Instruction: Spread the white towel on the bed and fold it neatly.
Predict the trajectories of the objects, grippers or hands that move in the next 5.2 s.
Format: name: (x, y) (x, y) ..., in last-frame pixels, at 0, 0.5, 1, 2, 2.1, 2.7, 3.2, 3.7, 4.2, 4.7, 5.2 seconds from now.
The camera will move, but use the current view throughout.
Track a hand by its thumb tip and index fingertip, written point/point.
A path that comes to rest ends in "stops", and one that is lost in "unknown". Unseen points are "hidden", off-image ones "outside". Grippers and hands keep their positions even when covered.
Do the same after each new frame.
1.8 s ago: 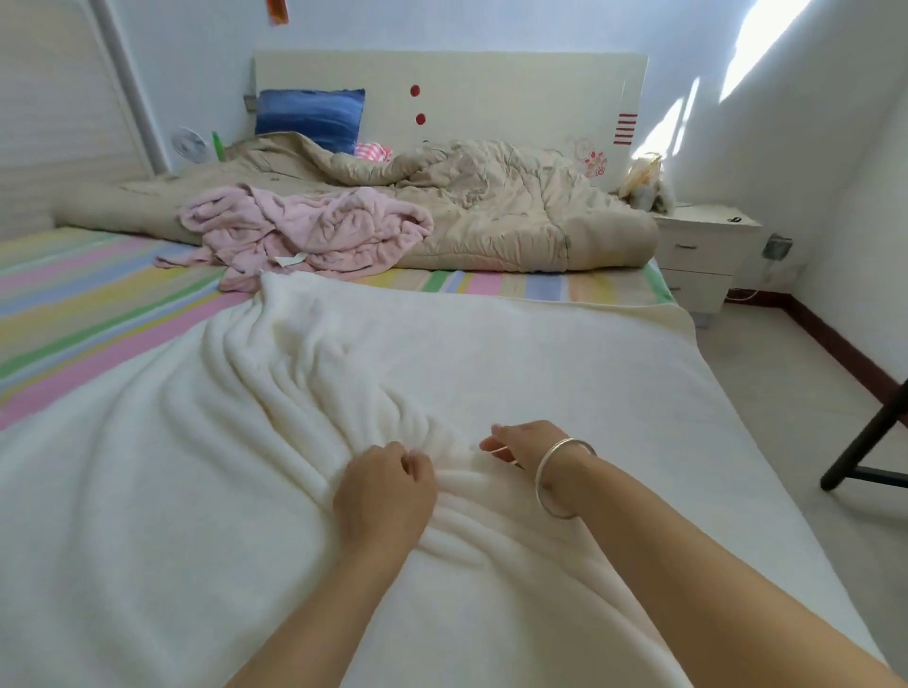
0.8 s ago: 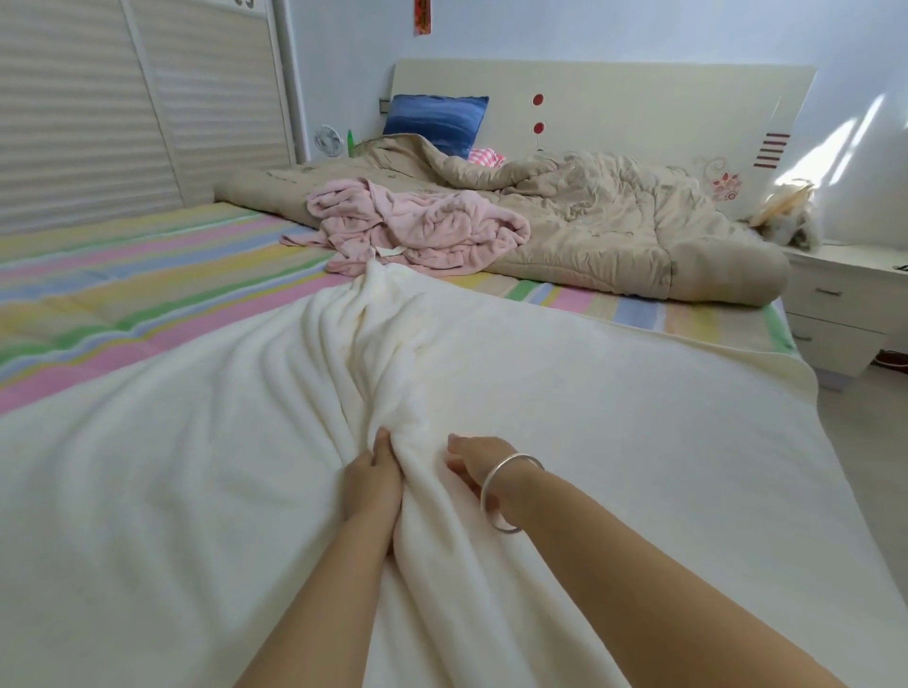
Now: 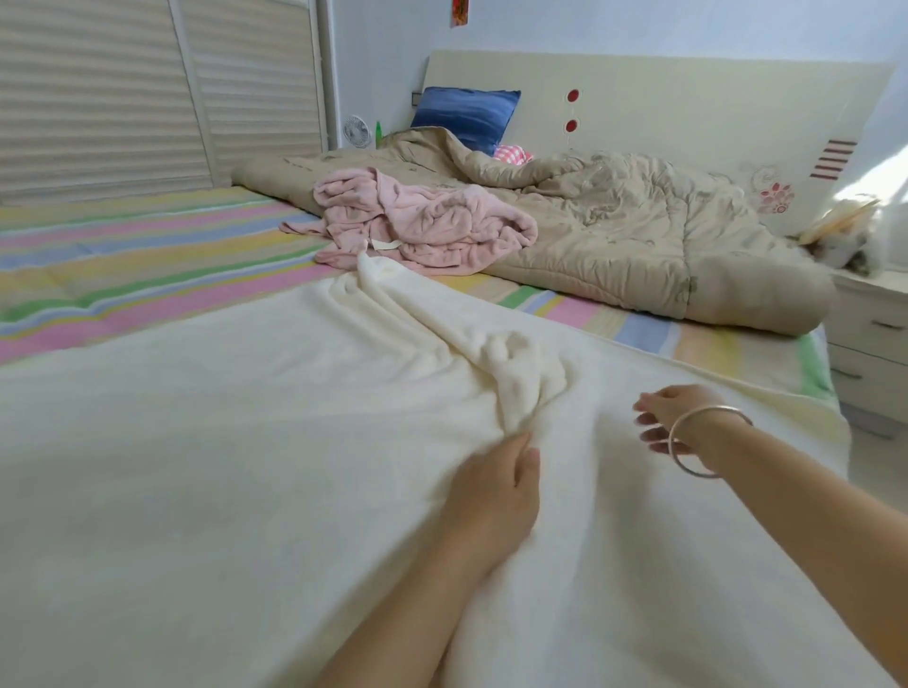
white towel: (447, 461) (474, 467) (479, 473) (543, 461) (544, 458) (562, 457) (561, 424) (563, 420) (565, 414) (563, 419) (583, 447)
left hand: (534, 442)/(527, 429) (506, 433)/(527, 433) (616, 499)/(560, 455) (843, 524)/(798, 490) (823, 506)/(792, 488) (754, 403)/(742, 422) (654, 372)/(639, 383) (636, 337)/(632, 336) (628, 352)/(631, 355) (635, 345)/(640, 346) (701, 437)/(701, 424)
right hand: (641, 395)/(633, 415) (580, 394)/(586, 405) (757, 365)/(711, 394) (788, 418)/(805, 432) (784, 409)/(778, 414) (796, 430)/(828, 436) (786, 418)/(793, 433) (793, 414)/(800, 430) (763, 405)/(792, 418) (784, 409)/(793, 425) (834, 430)/(847, 435)

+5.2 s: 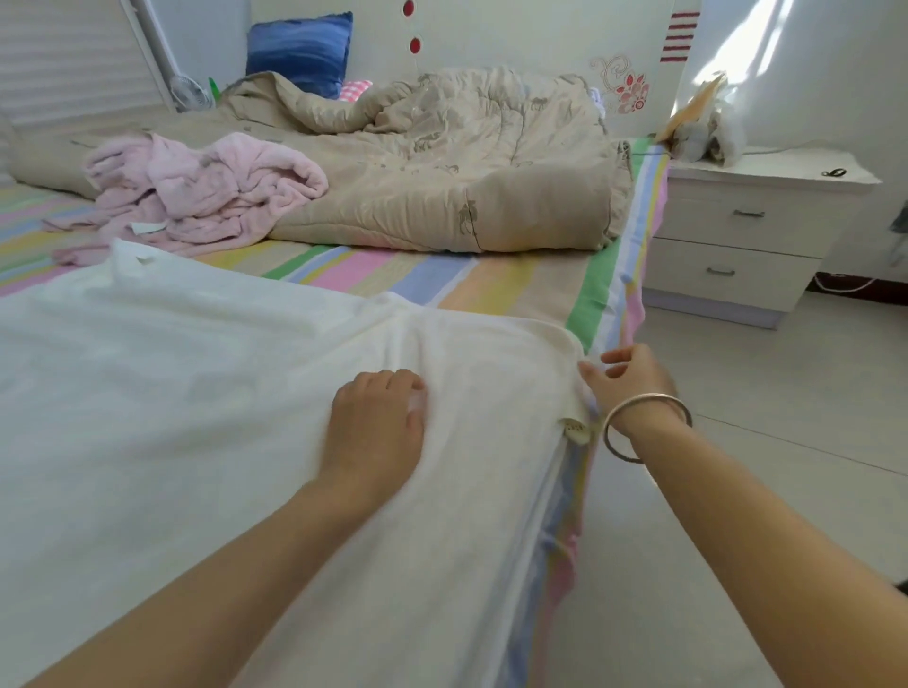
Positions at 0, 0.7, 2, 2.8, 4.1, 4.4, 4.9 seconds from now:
white towel: (241, 454) outside hidden hidden hidden outside outside
left hand: (410, 406)/(418, 388) outside unknown
right hand: (580, 360)/(601, 361) (435, 657)/outside unknown

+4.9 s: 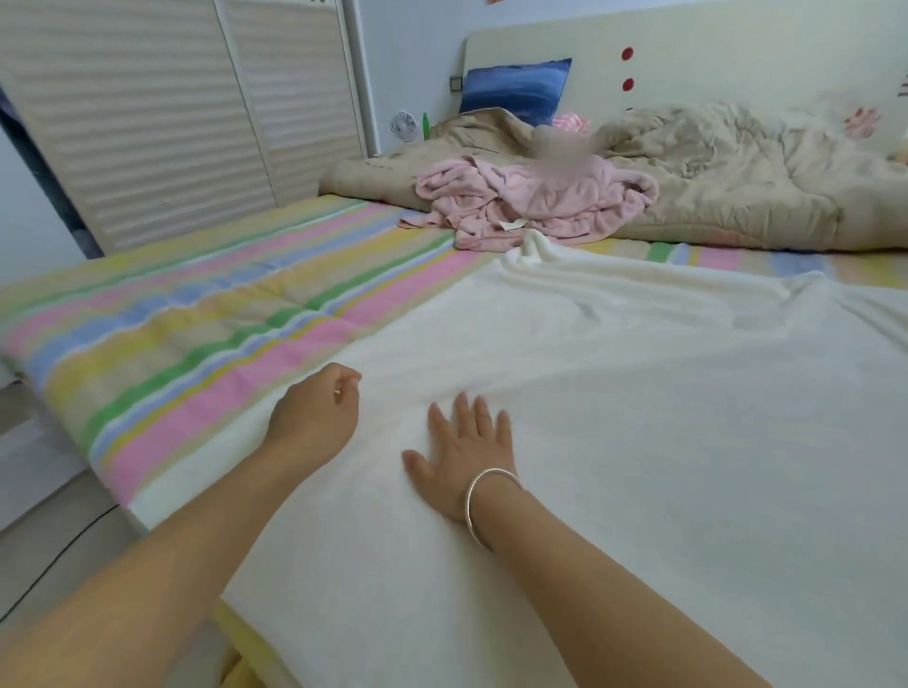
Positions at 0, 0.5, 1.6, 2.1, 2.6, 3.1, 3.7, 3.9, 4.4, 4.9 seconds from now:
white towel: (624, 426) (541, 379) (597, 320) (561, 305) (535, 297) (571, 296) (576, 333) (547, 345) (484, 364) (437, 410)
left hand: (347, 378)/(358, 377) (352, 337)/(364, 332) (514, 268)/(498, 266) (492, 245)/(488, 246) (492, 270)/(494, 276) (479, 276)/(479, 277) (402, 297)/(403, 318) (337, 325)/(343, 352) (293, 368)/(291, 392) (315, 478)/(334, 437)
right hand: (412, 447)/(437, 397) (351, 374)/(347, 367) (542, 245)/(547, 247) (532, 193)/(537, 202) (524, 222)/(528, 225) (509, 256)/(535, 255) (424, 326)/(451, 310) (349, 332)/(354, 319) (210, 440)/(231, 412) (216, 624)/(261, 548)

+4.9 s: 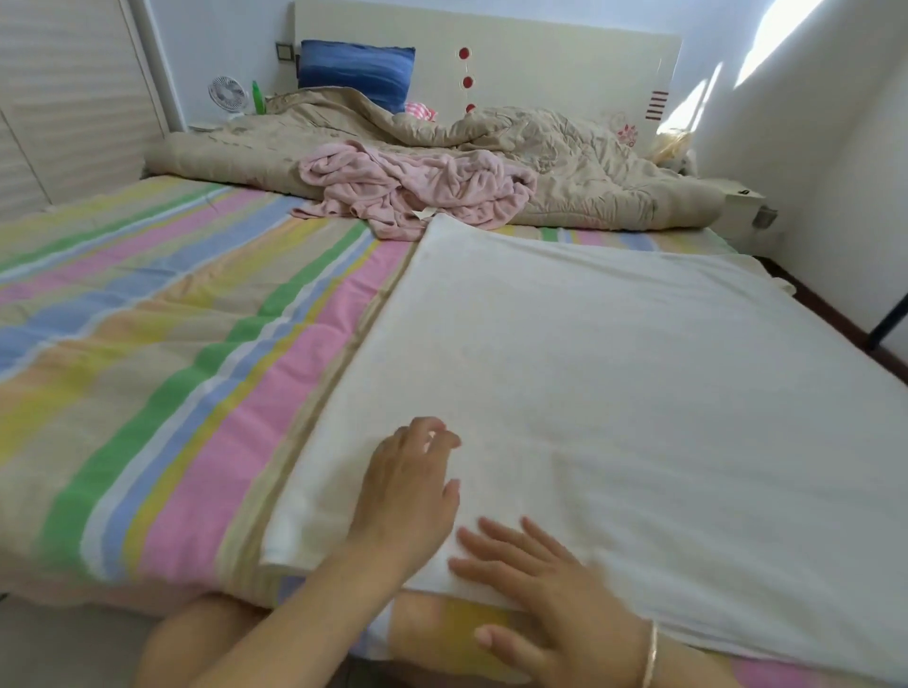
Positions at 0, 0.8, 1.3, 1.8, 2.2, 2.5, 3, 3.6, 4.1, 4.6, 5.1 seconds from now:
white towel: (596, 383) (628, 412) (643, 405) (648, 332) (600, 318) (578, 316) (578, 315) (607, 352) (611, 371) (595, 404) (589, 398)
left hand: (460, 476)/(463, 435) (451, 646)/(485, 637) (644, 439)/(643, 423) (646, 313)/(646, 303) (583, 277)/(577, 268) (570, 274)/(565, 262) (557, 265)/(559, 249) (492, 311)/(494, 277) (428, 277)/(429, 278) (385, 353)/(412, 340) (353, 379)/(382, 352)
right hand: (473, 627)/(451, 554) (677, 674)/(689, 667) (721, 500)/(675, 446) (733, 328)/(714, 327) (633, 277)/(628, 272) (611, 246)/(608, 228) (618, 262)/(611, 262) (697, 348)/(692, 335) (720, 369)/(703, 349) (717, 415)/(695, 400) (725, 416)/(709, 399)

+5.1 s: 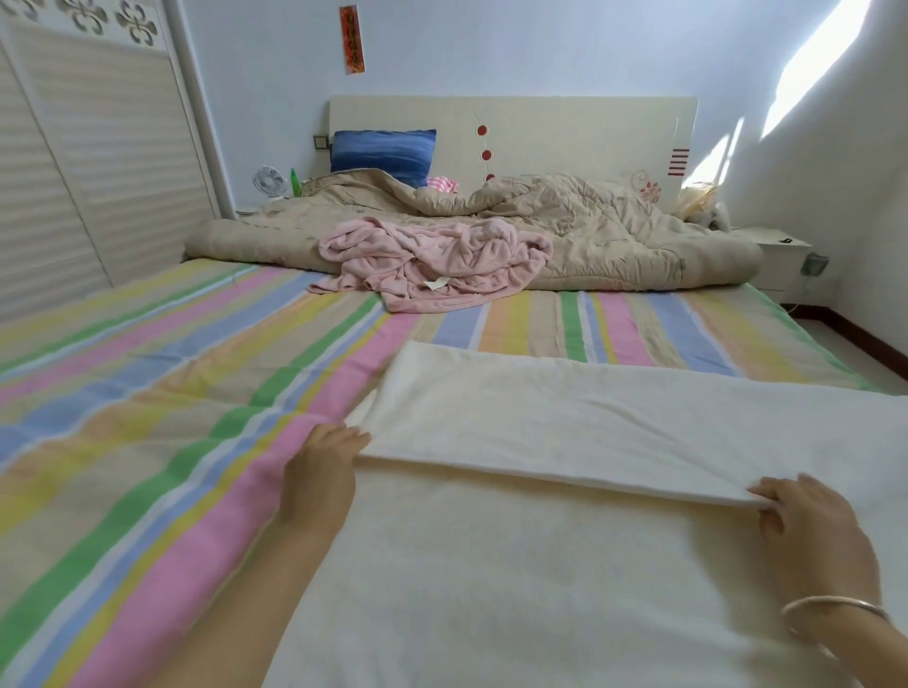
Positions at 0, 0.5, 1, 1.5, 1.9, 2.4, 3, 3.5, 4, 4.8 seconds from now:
white towel: (603, 504) (621, 522) (663, 522) (702, 513) (714, 513) (776, 516) (759, 536) (746, 530) (694, 515) (759, 599)
left hand: (331, 478)/(365, 446) (341, 486)/(380, 454) (758, 522)/(795, 517) (848, 530)/(832, 491) (786, 469)/(780, 471) (813, 500)/(811, 465) (778, 585)/(805, 518) (824, 469)/(811, 441) (833, 469)/(761, 422) outside
right hand: (783, 529)/(759, 505) (768, 535)/(746, 510) outside/(892, 524) outside (886, 430)/(886, 418) outside outside (902, 456)/(874, 423) (863, 408)/(881, 401) outside

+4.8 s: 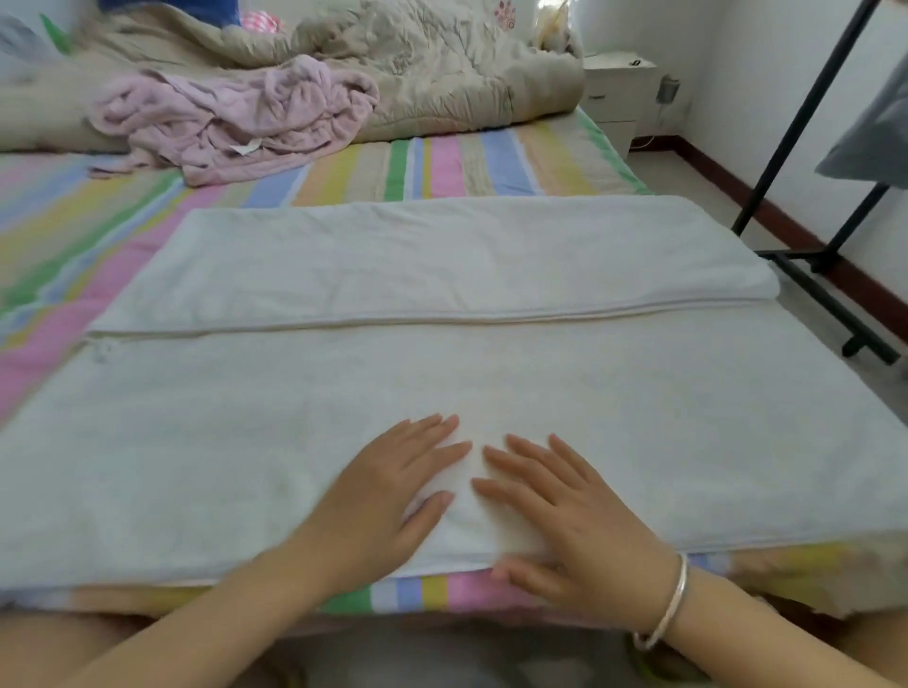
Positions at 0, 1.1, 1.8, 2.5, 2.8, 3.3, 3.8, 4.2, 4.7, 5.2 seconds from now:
white towel: (440, 355) (413, 324) (400, 270) (381, 270) (354, 265) (365, 277) (344, 259) (360, 258) (400, 259) (463, 270)
left hand: (450, 489)/(470, 441) (331, 328)/(274, 348) (364, 194)/(329, 186) (259, 267)/(266, 216) (163, 274)/(175, 238) (192, 257)/(181, 271) (130, 275)/(148, 297) (145, 313)/(129, 320) (335, 298)/(348, 274) (550, 251)/(558, 239)
right hand: (493, 563)/(477, 482) (526, 295)/(552, 308) (471, 173)/(496, 177) (332, 268)/(333, 269) (234, 267)/(238, 263) (248, 262)/(244, 235) (249, 264)/(257, 235) (252, 293)/(269, 265) (451, 306)/(476, 283) (627, 266)/(642, 251)

